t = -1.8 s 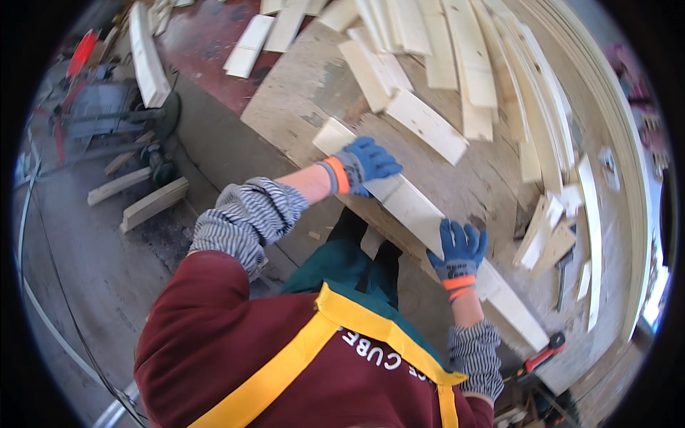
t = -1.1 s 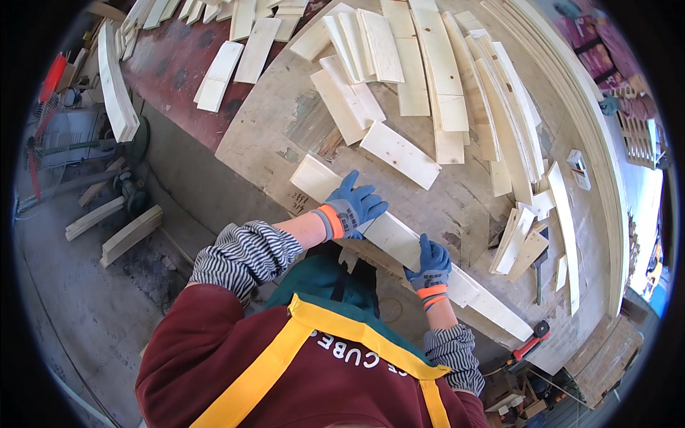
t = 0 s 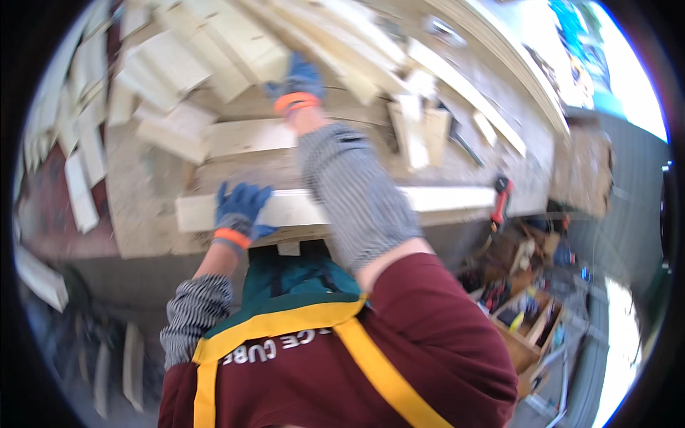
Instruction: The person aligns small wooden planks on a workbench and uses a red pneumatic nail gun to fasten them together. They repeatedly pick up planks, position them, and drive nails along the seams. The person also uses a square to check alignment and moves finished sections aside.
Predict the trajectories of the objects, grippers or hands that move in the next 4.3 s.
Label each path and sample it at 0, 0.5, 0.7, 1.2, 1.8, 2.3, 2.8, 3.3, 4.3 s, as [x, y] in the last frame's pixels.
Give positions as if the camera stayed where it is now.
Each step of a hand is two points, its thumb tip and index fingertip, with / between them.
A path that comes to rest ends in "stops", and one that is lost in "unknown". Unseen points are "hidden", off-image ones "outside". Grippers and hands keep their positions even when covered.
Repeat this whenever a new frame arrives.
knotty wooden plank: [241, 37] [242, 37] [258, 46] [362, 132] [456, 203] [438, 209] [431, 202] [449, 205] [447, 205]
medium pale wooden plank: [300, 208] [355, 205] [296, 207] [300, 205] [329, 202] [319, 204] [324, 209] [329, 209] [352, 210]
left hand: [271, 228]/[270, 188] [260, 229]/[260, 188] [263, 231]/[261, 187] [263, 228]/[260, 186] [287, 234]/[279, 181] [364, 220]/[365, 183] [363, 216]/[364, 184] [355, 220]/[356, 182] [230, 144]/[197, 147]
right hand: [261, 90]/[296, 59] [263, 103]/[292, 69] [282, 109]/[310, 74] [390, 184]/[406, 154] [472, 238]/[487, 215] [465, 221]/[462, 195] [455, 212]/[454, 188] [440, 221]/[452, 201] [437, 232]/[450, 210]

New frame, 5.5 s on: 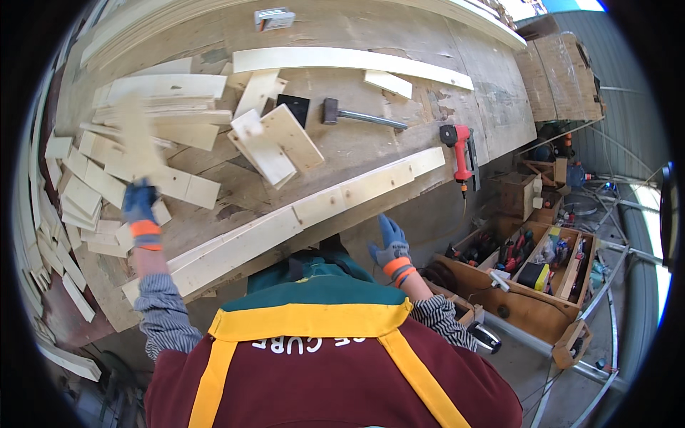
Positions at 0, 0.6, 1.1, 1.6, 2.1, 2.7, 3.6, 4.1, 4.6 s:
short wooden plank: [137, 139] [430, 161] [422, 158] [432, 154] [431, 156] [431, 154] [434, 154] [432, 153] [419, 159]
long wooden base plank: [289, 210] [289, 210] [289, 210] [284, 206] [266, 210] [263, 209] [263, 210] [276, 213] [290, 204]
left hand: [141, 186]/[141, 183] [398, 176]/[387, 162] [390, 188]/[379, 156] [392, 184]/[385, 155] [381, 185]/[379, 156] [381, 186]/[378, 157] [381, 186]/[378, 158] [386, 187]/[380, 158] [393, 187]/[380, 154]
right hand: [369, 243]/[381, 215] [422, 173]/[420, 149] [417, 172]/[410, 149] [429, 166]/[430, 160] [425, 164]/[424, 159] [428, 160]/[426, 158] [432, 162]/[432, 156] [428, 162]/[427, 155] [408, 172]/[400, 148]

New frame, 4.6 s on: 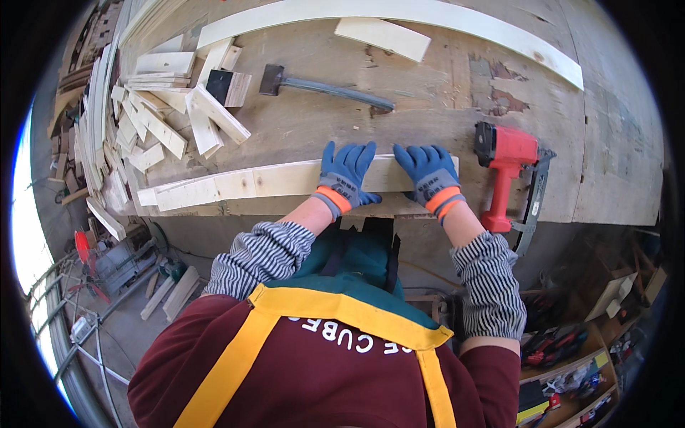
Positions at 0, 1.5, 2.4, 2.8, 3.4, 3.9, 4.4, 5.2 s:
knotty wooden plank: [274, 180] [274, 181] [284, 179] [280, 174] [281, 178] [280, 178] [281, 178] [294, 165]
short wooden plank: [396, 173] [402, 175] [410, 171] [407, 166] [408, 174] [411, 179] [413, 176] [401, 160]
long wooden base plank: [300, 166] [294, 173] [298, 166] [279, 156] [303, 170] [307, 174] [308, 170] [288, 145]
left hand: [373, 196]/[366, 145] [351, 195]/[346, 156] [380, 188]/[379, 154] [370, 182]/[369, 146] [379, 192]/[377, 155] [384, 195]/[383, 159] [383, 192]/[381, 156] [373, 182]/[374, 148]
right hand: [409, 186]/[398, 146] [409, 198]/[404, 151] [468, 223]/[484, 210] [440, 190]/[453, 178] [434, 198]/[450, 164] [440, 194]/[435, 155] [489, 196]/[522, 183] [483, 174]/[518, 168]

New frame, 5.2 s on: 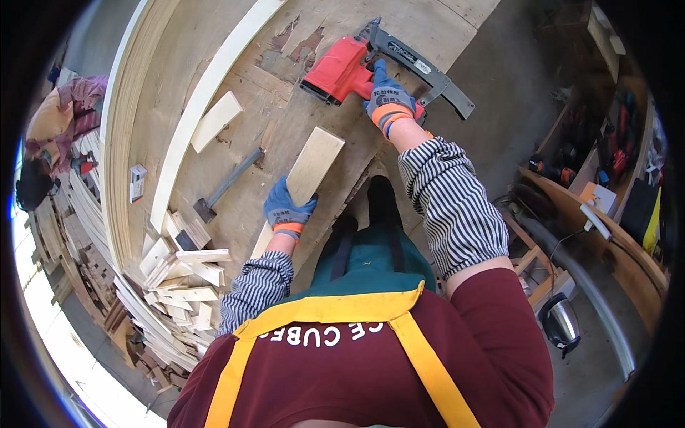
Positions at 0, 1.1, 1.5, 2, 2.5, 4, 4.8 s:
red pneumatic nail gun: [364, 75] [400, 154] [386, 164] [392, 167] [395, 167] [407, 174] [345, 183]
knotty wooden plank: [262, 241] [263, 256] [265, 261] [269, 256] stops
short wooden plank: [315, 165] [315, 164] [310, 169] [309, 168] [311, 168] [312, 168] [301, 174]
long wooden base plank: [265, 229] [269, 238] [273, 237] [273, 236] [272, 236] [274, 234] [269, 244]
left hand: [315, 198]/[291, 179] [316, 201]/[289, 182] [320, 197]/[293, 180] [323, 191]/[301, 178] [327, 193]/[304, 175] [330, 194]/[298, 171] [305, 205]/[289, 197]
right hand: [366, 102]/[383, 63] [404, 200]/[392, 179] [402, 213]/[383, 199] [407, 219]/[396, 209] [409, 214]/[400, 206] [415, 225]/[410, 225] [370, 227]/[365, 225]

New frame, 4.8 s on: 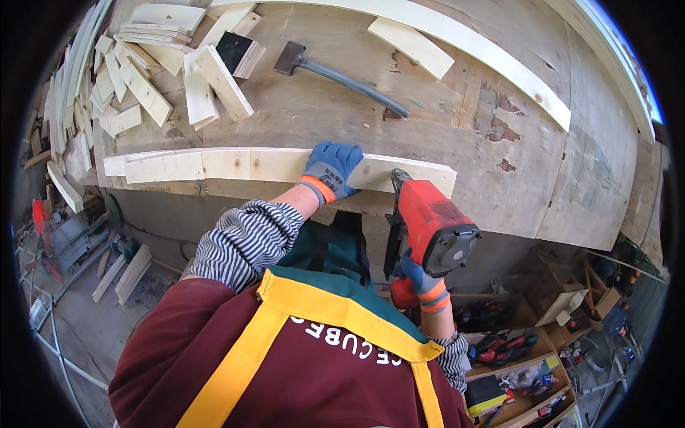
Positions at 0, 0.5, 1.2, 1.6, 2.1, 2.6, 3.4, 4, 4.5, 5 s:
red pneumatic nail gun: [430, 227] [433, 226] [410, 239] [379, 222] [348, 228] [321, 222] [296, 210] [297, 212] [291, 214] [298, 215]
knotty wooden plank: [270, 164] [270, 165] [269, 162] [270, 161] [273, 161] [284, 158] [322, 165] [358, 170] stops
long wooden base plank: [284, 153] [281, 153] [263, 151] [248, 151] [247, 151] [237, 147] [224, 150] [232, 151] stops
left hand: [359, 176]/[357, 155] [363, 176]/[358, 158] [346, 193]/[347, 139] [294, 175]/[295, 148] [298, 179]/[303, 151] [295, 181]/[301, 132] [264, 179]/[269, 142] [224, 175]/[223, 141] [221, 169]/[219, 140] [222, 175]/[219, 138]
right hand: [402, 262]/[401, 257] [404, 259]/[402, 255] [378, 274]/[378, 266] [350, 256]/[349, 250] [319, 264]/[320, 254] [295, 255]/[294, 252] [269, 243]/[271, 235] [273, 243]/[278, 225] [268, 242]/[270, 233] [274, 243]/[278, 228]

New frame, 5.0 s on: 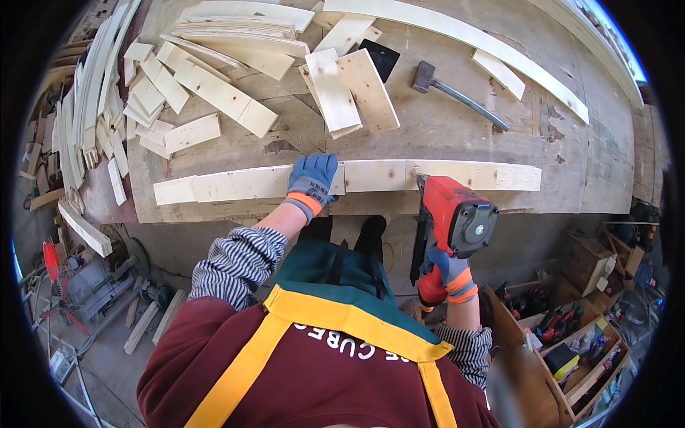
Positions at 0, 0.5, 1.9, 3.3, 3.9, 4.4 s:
red pneumatic nail gun: [452, 218] [452, 220] [415, 227] [412, 233] [375, 241] [375, 239]
medium pale wooden plank: [265, 183] [294, 181] [262, 186] [260, 183] stops
long wooden base plank: [342, 169] [360, 166] [324, 170] stops
left hand: [334, 195]/[331, 154] [357, 196]/[354, 156] [319, 201]/[314, 163] [317, 194]/[313, 164] stops
right hand: [429, 250]/[430, 235] [429, 251]/[431, 243] [391, 264]/[387, 267] [384, 269]/[385, 260] [351, 278]/[350, 274] [349, 276]/[347, 276]

